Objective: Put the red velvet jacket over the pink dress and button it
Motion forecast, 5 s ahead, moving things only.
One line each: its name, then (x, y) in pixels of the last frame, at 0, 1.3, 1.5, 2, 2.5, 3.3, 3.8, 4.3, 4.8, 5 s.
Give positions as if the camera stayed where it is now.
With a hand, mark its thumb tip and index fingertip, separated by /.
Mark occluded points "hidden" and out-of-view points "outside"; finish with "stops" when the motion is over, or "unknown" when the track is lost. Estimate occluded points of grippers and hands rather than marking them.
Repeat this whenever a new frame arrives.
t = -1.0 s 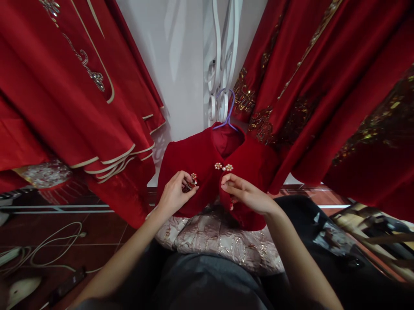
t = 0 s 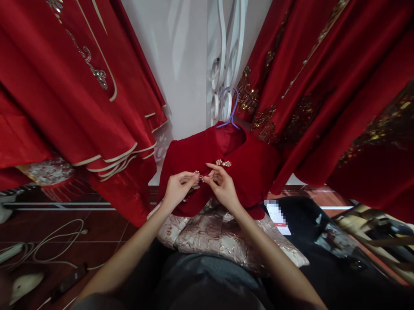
left hand: (200, 177)/(198, 177) (193, 192)/(192, 191) (190, 210)/(187, 200) (212, 193)/(209, 190) (212, 197)/(211, 196) (210, 197)/(211, 195) (207, 197)/(204, 194) (210, 199)/(210, 197) stops
right hand: (205, 178)/(206, 165) (219, 190)/(218, 192) (215, 211)/(217, 204) (226, 190)/(229, 189) (214, 194)/(213, 190) (215, 192)/(209, 190) (224, 192)/(221, 187) (216, 200)/(214, 196) (213, 200)/(211, 196) (214, 200)/(211, 197)

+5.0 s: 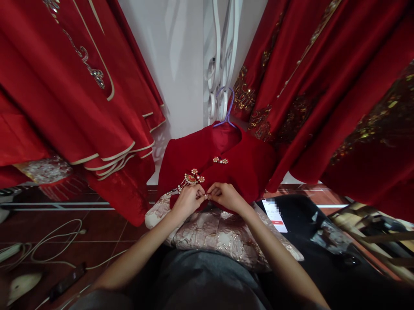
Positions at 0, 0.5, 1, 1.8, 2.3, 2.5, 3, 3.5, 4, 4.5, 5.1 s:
red velvet jacket: (216, 171) (216, 171) (217, 172) (216, 173) (217, 174) (217, 175) (216, 174) (221, 145) (182, 169) stops
pink brocade dress: (216, 232) (216, 232) (216, 232) (216, 232) (216, 232) (216, 232) (216, 232) (216, 232) (219, 211) (219, 211) (222, 222)
left hand: (205, 197)/(204, 196) (208, 197)/(204, 197) (199, 177)/(198, 175) (211, 174)/(212, 171) (223, 163)/(222, 161) (223, 164)/(222, 163) (209, 157)/(215, 145) (173, 134)/(176, 129) (178, 136)/(182, 141) (172, 143)/(173, 141) (216, 172)/(216, 177)
right hand: (211, 198)/(208, 195) (211, 199)/(208, 196) (217, 210)/(215, 207) (217, 201)/(212, 194) (233, 183)/(229, 181) (234, 182)/(231, 180) (225, 158)/(222, 149) (252, 139)/(264, 140) (270, 137)/(269, 151) (280, 151)/(277, 150) (270, 173)/(267, 175)

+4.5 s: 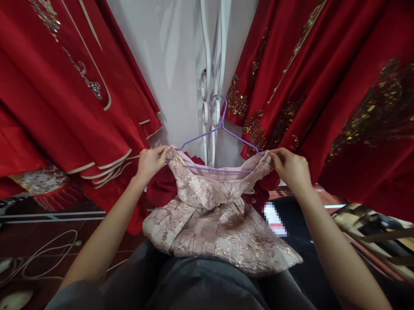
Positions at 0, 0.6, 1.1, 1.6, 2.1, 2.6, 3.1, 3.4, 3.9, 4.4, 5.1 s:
red velvet jacket: (165, 183) (165, 183) (165, 183) (165, 183) (165, 183) (165, 183) (165, 183) (165, 183) (165, 183) (180, 174) (206, 157)
pink brocade dress: (215, 215) (219, 227) (221, 227) (220, 228) (219, 225) (214, 217) stops
left hand: (169, 149)/(170, 148) (211, 177)/(212, 181) (221, 191)/(221, 192) (223, 192)/(221, 194) (224, 188)/(221, 191) (156, 158)/(158, 159) (156, 160)/(158, 160) (159, 155)/(161, 155) (175, 137)/(179, 138) unknown
right hand: (273, 155)/(270, 153) (264, 176)/(262, 178) (280, 165)/(279, 165) (286, 166)/(284, 166) (252, 150)/(252, 147) (253, 148)/(255, 149) (254, 147)/(255, 149) (253, 148)/(255, 150) (242, 147)/(246, 145) (246, 146)/(248, 148) (229, 141)/(226, 164)

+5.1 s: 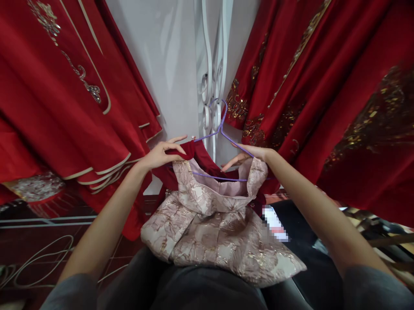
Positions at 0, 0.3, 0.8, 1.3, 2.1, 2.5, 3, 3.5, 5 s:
red velvet jacket: (207, 162) (209, 161) (211, 157) (215, 162) (221, 166) (215, 165) (216, 181) (215, 185) (217, 185)
left hand: (185, 159)/(186, 158) (180, 157)/(182, 155) (160, 142)/(160, 143) (142, 147)/(141, 147) (159, 160)/(157, 165) (171, 160)/(175, 155) (223, 205)/(221, 209) (213, 184)/(211, 190) (219, 182)/(218, 184)
right hand: (230, 146)/(227, 169) (227, 155)/(227, 162) (247, 142)/(244, 134) (281, 151)/(274, 144) (280, 166)/(284, 161) (247, 165)/(254, 163) (220, 180)/(225, 176) (227, 189)/(231, 174) (234, 178)/(231, 173)

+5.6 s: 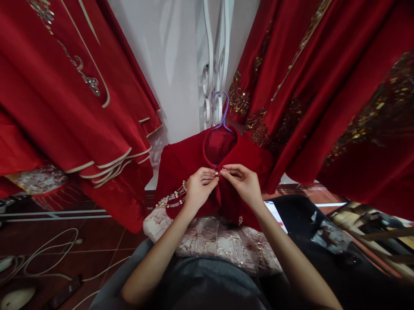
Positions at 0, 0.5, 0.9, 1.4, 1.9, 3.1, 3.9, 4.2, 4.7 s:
left hand: (219, 179)/(216, 174) (217, 180)/(216, 175) (219, 178)/(220, 176) (219, 177)/(222, 177) (220, 175)/(221, 177) (220, 173)/(218, 173) (220, 194)/(225, 190) (218, 194)/(212, 194) (202, 187)/(205, 184)
right hand: (223, 173)/(224, 168) (224, 173)/(224, 169) (223, 173)/(224, 169) (223, 176)/(223, 165) (224, 175)/(224, 165) (226, 174)/(224, 162) (232, 178)/(235, 182) (223, 182)/(228, 176) (204, 191)/(208, 184)

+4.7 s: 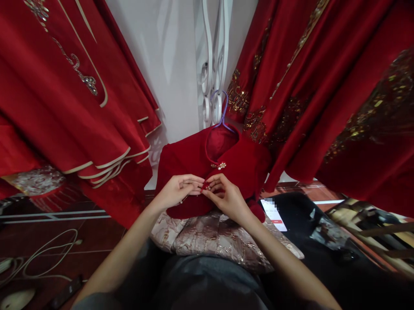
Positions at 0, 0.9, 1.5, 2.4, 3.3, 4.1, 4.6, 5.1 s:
left hand: (202, 186)/(205, 183) (198, 185)/(196, 178) (199, 183)/(197, 179) (193, 195)/(197, 193) (197, 185)/(198, 185) (205, 194)/(204, 191) (201, 194)/(203, 190) (205, 198)/(204, 191)
right hand: (204, 190)/(208, 183) (203, 180)/(201, 176) (202, 179)/(201, 174) (223, 198)/(219, 199) (217, 192)/(215, 190) (208, 190)/(206, 188) (209, 189)/(207, 187) (212, 201)/(211, 195)

